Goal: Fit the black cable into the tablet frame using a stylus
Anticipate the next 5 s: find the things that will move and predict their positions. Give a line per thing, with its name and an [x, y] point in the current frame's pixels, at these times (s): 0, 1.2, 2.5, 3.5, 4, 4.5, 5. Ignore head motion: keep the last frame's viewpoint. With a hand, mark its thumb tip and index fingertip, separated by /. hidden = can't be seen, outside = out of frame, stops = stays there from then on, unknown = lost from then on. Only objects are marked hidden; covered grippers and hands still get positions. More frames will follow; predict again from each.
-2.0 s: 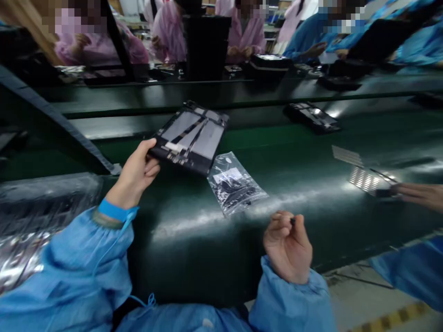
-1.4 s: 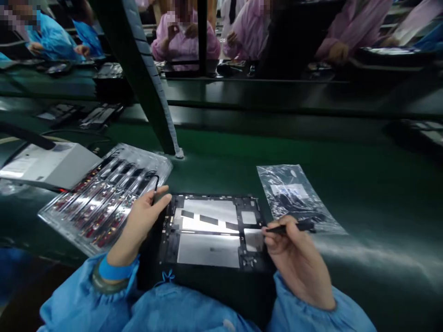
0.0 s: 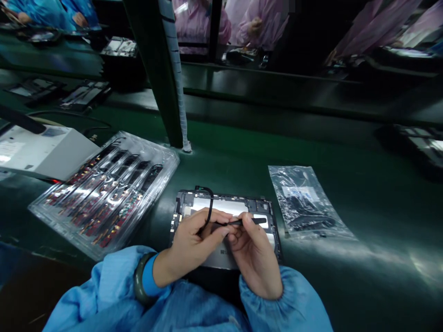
black flex cable: [210, 201] [215, 206] [200, 193] [206, 212] [217, 215] [308, 204] [271, 203]
black stylus: [244, 222] [234, 224] [251, 192] [229, 230] [236, 245] [322, 228] [292, 226]
left hand: [227, 228]/[230, 222] [226, 228]/[232, 223] [211, 201]/[215, 212] [209, 210]/[211, 206] [209, 212]/[210, 217] [141, 175]/[142, 177] [194, 209]/[195, 198]
right hand: [242, 216]/[240, 217] [236, 217]/[231, 218] [232, 186]/[236, 191] [222, 215]/[214, 211] [224, 225]/[216, 222] [308, 210]/[304, 208] [267, 214]/[261, 206]

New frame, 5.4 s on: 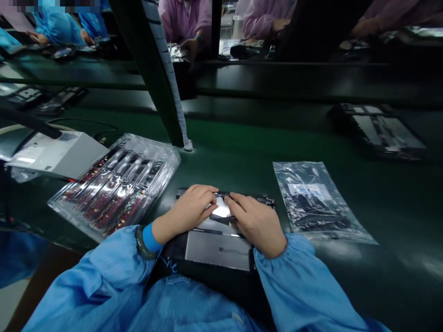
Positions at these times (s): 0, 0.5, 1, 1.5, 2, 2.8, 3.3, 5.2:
open tablet frame: [223, 230] [223, 230] [223, 230] [223, 230] [225, 235] [211, 208] [201, 189] hidden
black flex cable: [247, 201] [225, 200] [231, 204] [231, 204] [234, 208] hidden hidden hidden
black stylus: [235, 224] [228, 223] [238, 231] [239, 230] [277, 240] [295, 260] [294, 262] [256, 267]
left hand: [216, 205]/[215, 206] [212, 205]/[222, 204] [211, 206]/[225, 203] [209, 206]/[226, 203] [214, 209]/[222, 206] unknown
right hand: [232, 207]/[225, 198] [238, 209]/[230, 201] [246, 213]/[237, 206] [245, 212]/[237, 205] [277, 224]/[269, 209] [277, 248]/[266, 225] [270, 249]/[264, 229] [247, 244]/[232, 226]

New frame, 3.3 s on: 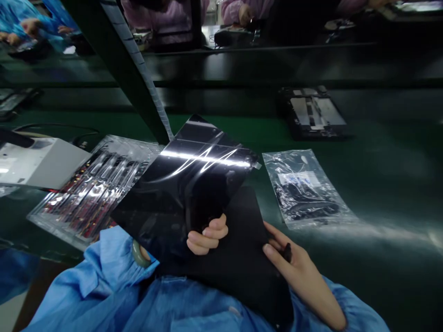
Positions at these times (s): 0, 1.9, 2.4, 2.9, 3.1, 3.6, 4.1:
open tablet frame: [188, 189] hidden hidden [237, 216] [233, 233] [223, 253] [221, 247]
black flex cable: hidden hidden hidden hidden [227, 199] [234, 225] [228, 220]
black stylus: [285, 252] [245, 264] [247, 265] [332, 233] [326, 237] [337, 257] [264, 221]
right hand: [262, 242]/[257, 221] [237, 240]/[219, 225] [237, 239]/[220, 226] [319, 222]/[269, 203] [302, 225]/[273, 207] [431, 271]/[323, 245] [239, 214]/[239, 204]

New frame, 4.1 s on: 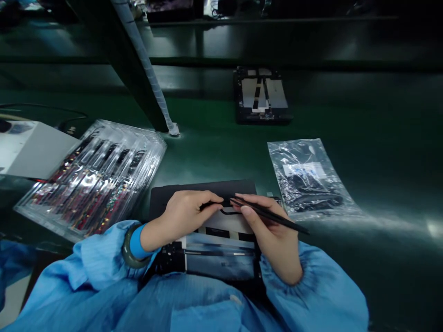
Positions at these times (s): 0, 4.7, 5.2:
open tablet frame: [223, 240] [214, 280] [221, 243]
black flex cable: [230, 212] [226, 231] [233, 217]
black stylus: [270, 215] hidden [280, 207]
left hand: [219, 205]/[223, 200] [201, 223]/[204, 222] [221, 214]/[224, 215]

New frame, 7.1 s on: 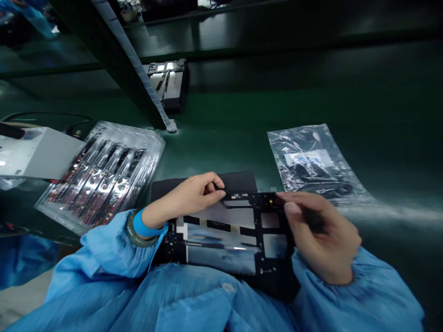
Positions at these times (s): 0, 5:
open tablet frame: [224, 232] [167, 96]
black foam pad: [230, 182] [169, 113]
black stylus: [311, 218] [211, 99]
left hand: [225, 194]/[223, 190] [77, 176]/[78, 166]
right hand: [285, 206]/[281, 201] [200, 93]/[205, 98]

